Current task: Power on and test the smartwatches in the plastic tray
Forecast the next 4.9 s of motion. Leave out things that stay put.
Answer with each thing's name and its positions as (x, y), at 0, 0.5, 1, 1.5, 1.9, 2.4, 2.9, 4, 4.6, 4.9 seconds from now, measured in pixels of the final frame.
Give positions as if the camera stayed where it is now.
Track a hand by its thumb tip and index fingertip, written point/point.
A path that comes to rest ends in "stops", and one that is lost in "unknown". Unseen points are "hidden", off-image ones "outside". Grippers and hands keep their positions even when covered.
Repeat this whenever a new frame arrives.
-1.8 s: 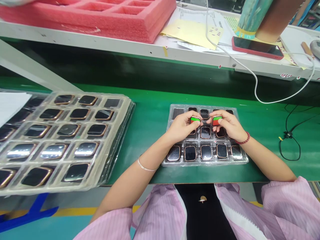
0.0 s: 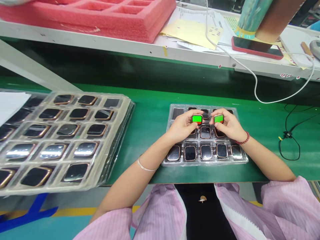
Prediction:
rose-gold square smartwatch: (198, 119) (195, 120) (195, 119) (195, 118) (196, 117) (183, 105) (198, 119) (199, 121) stops
rose-gold square smartwatch: (218, 119) (217, 119) (216, 118) (215, 119) (216, 117) (225, 107) (218, 114) (217, 120) stops
left hand: (198, 126)/(203, 113) (200, 125)/(202, 115) (199, 126)/(202, 115) (199, 127)/(200, 112) (201, 128)/(200, 110) (178, 97)/(192, 105) (203, 129)/(202, 113) (200, 127)/(205, 115) (201, 126)/(205, 116) (202, 124)/(204, 118)
right hand: (213, 125)/(212, 116) (214, 125)/(210, 115) (214, 125)/(210, 114) (213, 126)/(209, 113) (212, 125)/(209, 109) (231, 101)/(215, 108) (215, 123)/(212, 108) (212, 124)/(210, 117) stops

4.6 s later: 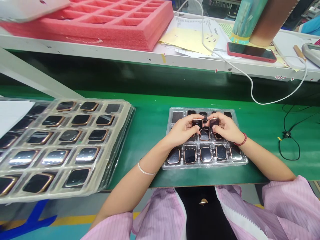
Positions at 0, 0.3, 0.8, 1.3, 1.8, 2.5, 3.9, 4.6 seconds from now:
rose-gold square smartwatch: (198, 124) (196, 125) (197, 125) (206, 145) (196, 139) (191, 121) (190, 125) (194, 119)
rose-gold square smartwatch: (214, 123) (215, 124) (216, 124) (216, 123) (232, 134) (217, 121) hidden (213, 119)
left hand: (200, 129)/(204, 119) (201, 127)/(203, 120) (199, 129)/(204, 118) (201, 161)/(215, 138) (196, 162)/(208, 136) (199, 123)/(196, 116) (193, 142)/(200, 110) (200, 126)/(200, 116)
right hand: (211, 128)/(208, 120) (211, 126)/(208, 120) (212, 128)/(209, 122) (211, 128)/(209, 121) (245, 135)/(222, 124) (224, 120)/(207, 115) unknown

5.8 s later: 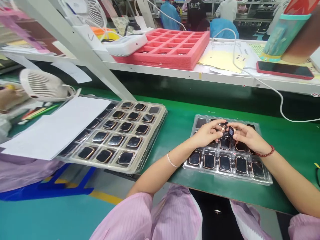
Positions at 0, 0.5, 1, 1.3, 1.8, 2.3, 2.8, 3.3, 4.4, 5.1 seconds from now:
rose-gold square smartwatch: (231, 132) (231, 132) (231, 130) (231, 132) (233, 128) (233, 129) (233, 129) (233, 129) (233, 130) (200, 122)
left hand: (225, 135)/(227, 122) (225, 134)/(225, 123) (222, 131)/(223, 121) (220, 132)/(222, 123) (222, 127)/(222, 116) (224, 130)/(222, 120) (224, 130)/(222, 121) (222, 127)/(222, 120) unknown
right hand: (232, 136)/(227, 126) (230, 137)/(225, 127) (231, 134)/(226, 123) (231, 137)/(225, 126) (234, 131)/(228, 119) (232, 132)/(227, 121) (232, 132)/(226, 122) (232, 132)/(226, 123) (232, 131)/(228, 124) (211, 121)/(211, 123)

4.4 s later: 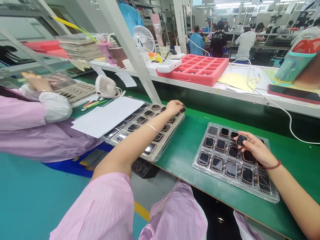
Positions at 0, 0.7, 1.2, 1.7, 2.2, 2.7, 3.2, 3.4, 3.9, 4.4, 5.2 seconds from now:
rose-gold square smartwatch: (242, 140) (212, 129) stops
rose-gold square smartwatch: (225, 132) (225, 132) (225, 132) (226, 134) (234, 133) (232, 132) (234, 132) (236, 131) (235, 134) (232, 133) (232, 135)
rose-gold square smartwatch: (234, 135) (237, 137) (239, 137) (246, 140) (248, 134) (246, 137) (248, 136) (249, 138) (245, 137) (245, 137) (246, 140)
right hand: (241, 140)/(238, 134) (223, 129)/(222, 132) (236, 137)/(238, 137) (242, 140)/(242, 137) (249, 135)/(245, 128) (247, 140)/(242, 131) (249, 138)/(243, 131) (251, 140)/(242, 132) (247, 140)/(241, 132) (243, 140)/(240, 132) (242, 139)/(240, 136)

